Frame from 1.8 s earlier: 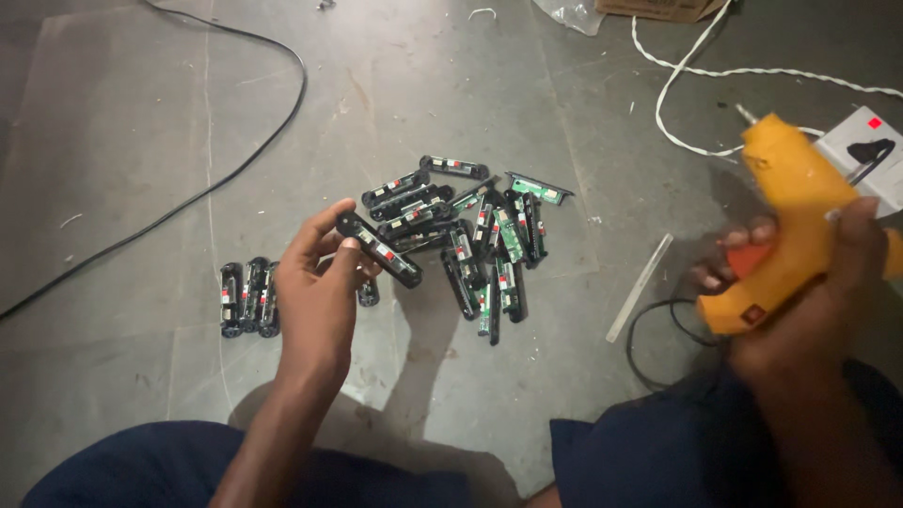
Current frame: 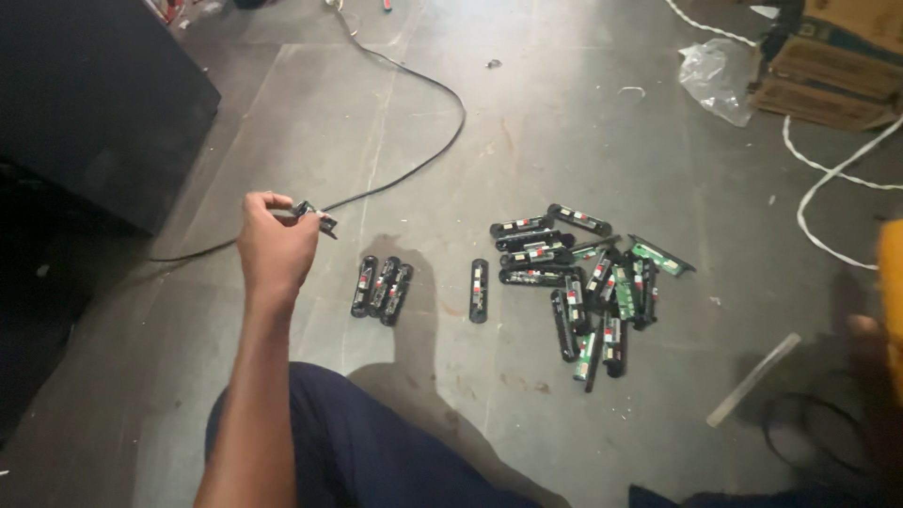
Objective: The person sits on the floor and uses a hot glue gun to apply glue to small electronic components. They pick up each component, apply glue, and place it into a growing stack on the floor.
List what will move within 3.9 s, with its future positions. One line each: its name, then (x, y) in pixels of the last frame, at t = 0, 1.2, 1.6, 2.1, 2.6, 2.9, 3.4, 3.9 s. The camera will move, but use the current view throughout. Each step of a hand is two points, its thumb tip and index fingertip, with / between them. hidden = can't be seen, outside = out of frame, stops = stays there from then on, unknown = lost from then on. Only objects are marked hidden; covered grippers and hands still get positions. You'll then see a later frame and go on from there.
yellow hot glue gun: (892, 282) (853, 330) (850, 339) (851, 343) (852, 348) (840, 343) (806, 344) (789, 347)
black circuit board module: (315, 219) (354, 279) (364, 285) (373, 289) (385, 293) (394, 296) stops
black circuit board module: (478, 289) (478, 289) (478, 289) (478, 289) (478, 289) (478, 289) (496, 298) (443, 266)
left hand: (310, 213)/(283, 201) (331, 284)/(323, 292) (355, 287)/(346, 288) (416, 337)/(413, 245) (408, 337)/(421, 245) (483, 304)/(463, 252) (488, 316)/(470, 298) (460, 287)/(442, 257)
right hand: (824, 285)/(863, 299) (798, 349)/(830, 368) (799, 367)/(823, 359) (798, 362)/(840, 375) (797, 362)/(839, 370) (789, 363)/(839, 364) (766, 366)/(806, 348) (760, 371)/(793, 353)

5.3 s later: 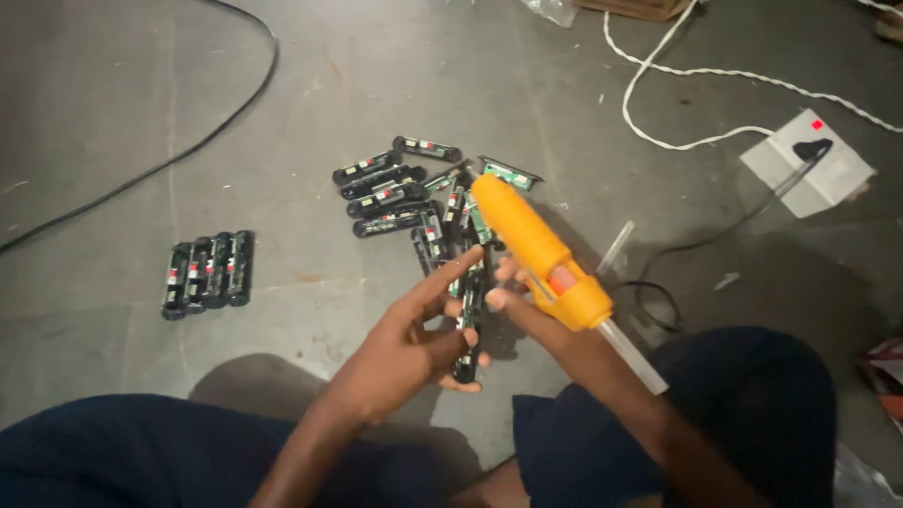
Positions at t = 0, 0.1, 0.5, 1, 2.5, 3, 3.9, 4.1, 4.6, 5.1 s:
yellow hot glue gun: (543, 254) (534, 256) (544, 254) (511, 274) hidden (580, 269) (555, 300) (552, 302) (551, 300) (565, 293)
black circuit board module: (468, 325) (478, 338) (485, 337) (482, 344) (369, 254) (402, 247) (390, 241) (400, 243) (415, 247) (422, 236)
left hand: (472, 343)/(475, 252) (482, 352)/(483, 253) (485, 358)/(477, 252) (490, 358)/(473, 259) (364, 260)/(356, 233) (393, 252)/(387, 231) (395, 254)/(377, 228) (403, 258)/(384, 228) (416, 262)/(392, 216) (401, 255)/(391, 212)

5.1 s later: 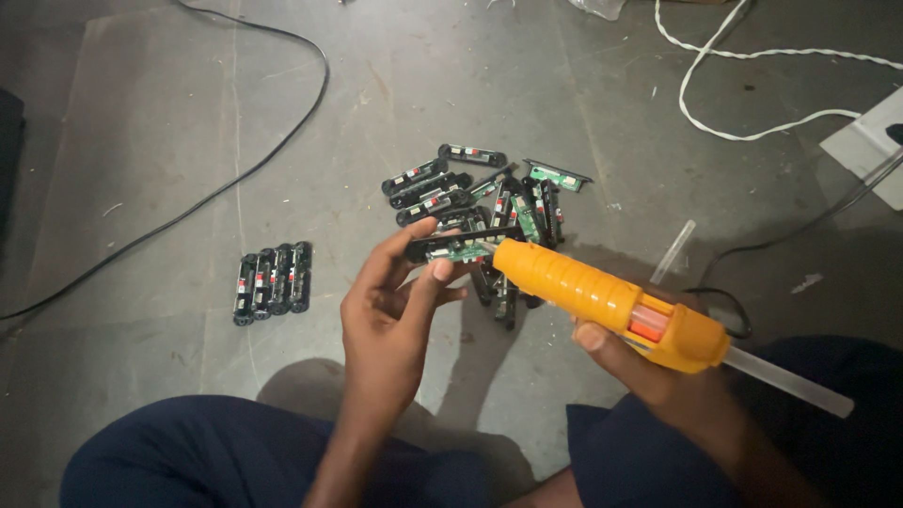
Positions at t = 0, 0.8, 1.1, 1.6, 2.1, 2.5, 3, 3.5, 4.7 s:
yellow hot glue gun: (612, 303) (605, 311) (604, 313) (595, 316) stops
black circuit board module: (463, 246) (473, 238) (477, 243) (481, 242) (484, 240) (481, 239) (478, 241) (476, 242) (468, 239)
left hand: (443, 266)/(432, 222) (428, 258)/(446, 235) (435, 264)/(438, 247) (443, 267)/(442, 258) (448, 270)/(446, 265) (449, 271)/(444, 265) (445, 271)/(440, 267) (443, 272)/(438, 266) (436, 269)/(431, 261)
right hand: (587, 339)/(586, 316) (579, 346)/(579, 324) (576, 349)/(579, 322) (568, 349)/(575, 328) stops

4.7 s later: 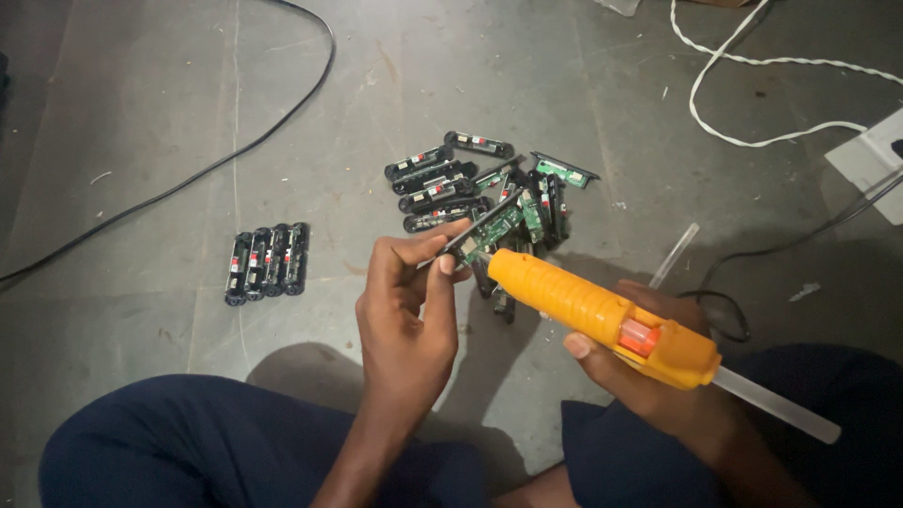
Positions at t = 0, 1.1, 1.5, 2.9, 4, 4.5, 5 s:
yellow hot glue gun: (604, 315) (610, 304) (609, 303) (634, 299) (615, 297) (612, 302) (611, 304)
right hand: (573, 346)/(587, 329) (578, 331)/(589, 314) (580, 335)/(590, 317) (609, 337)/(612, 322) (593, 336)/(597, 315) (585, 348)/(593, 312) (586, 351)/(585, 322)

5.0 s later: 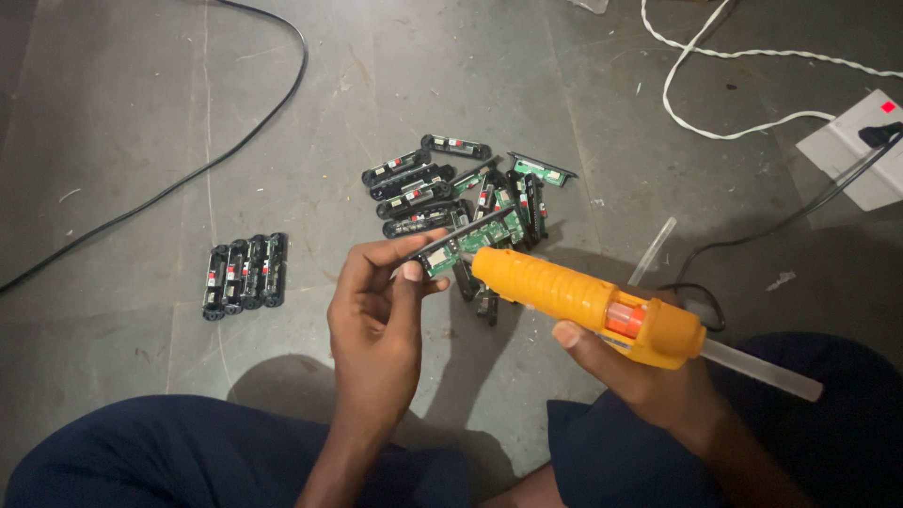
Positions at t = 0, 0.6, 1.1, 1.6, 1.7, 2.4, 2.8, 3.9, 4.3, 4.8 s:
yellow hot glue gun: (588, 303) (586, 307) (587, 306) (583, 303) (581, 305) (581, 310) (563, 324) (591, 315) (587, 310) (582, 312)
black circuit board module: (463, 243) (466, 241) (469, 242) (466, 244) (463, 246) (455, 241) (445, 236) (451, 246) (458, 250) (460, 252)
left hand: (413, 261)/(422, 244) (418, 262)/(426, 243) (424, 267)/(432, 247) (431, 268)/(436, 251) (429, 268)/(435, 250) (421, 262)/(426, 241) (402, 257)/(408, 238) (399, 260)/(408, 242) (409, 262)/(421, 244) (415, 265)/(426, 248)
right hand: (567, 352)/(564, 323) (560, 342)/(565, 315) (560, 340)/(566, 315) (554, 336)/(560, 312) (553, 338)/(557, 314) (554, 339)/(559, 321) (545, 356)/(576, 342) (572, 350)/(585, 334) (562, 343)/(575, 324) (556, 345)/(574, 326)

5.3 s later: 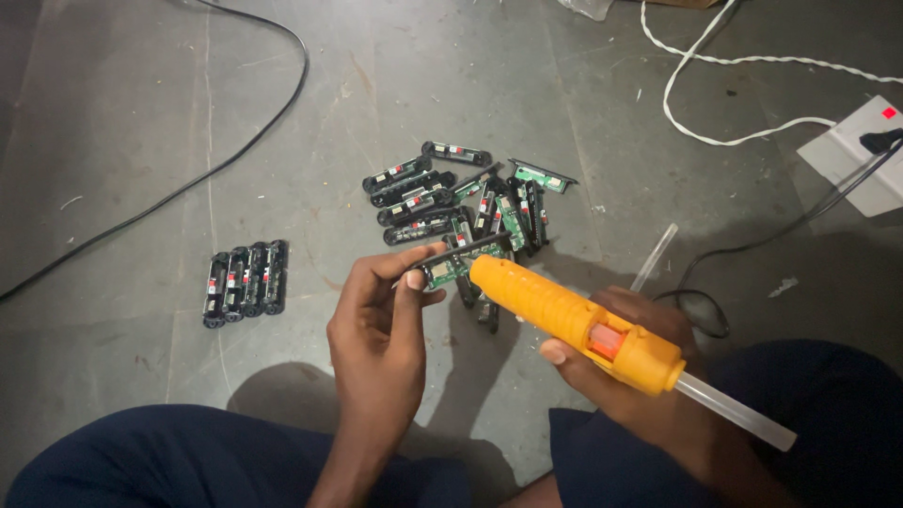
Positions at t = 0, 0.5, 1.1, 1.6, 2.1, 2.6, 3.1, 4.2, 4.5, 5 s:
yellow hot glue gun: (576, 323) (582, 320) (580, 321) (587, 316) (588, 316) (588, 316) (594, 312) (597, 309) (590, 318) (599, 312)
right hand: (548, 352)/(572, 338) (553, 351)/(570, 333) (552, 353)/(576, 335) (558, 348)/(582, 335) (561, 347)/(586, 334) (559, 349)/(580, 330) (564, 343)/(588, 327) (570, 343)/(595, 324) (564, 348)/(591, 330) (570, 345)/(591, 327)

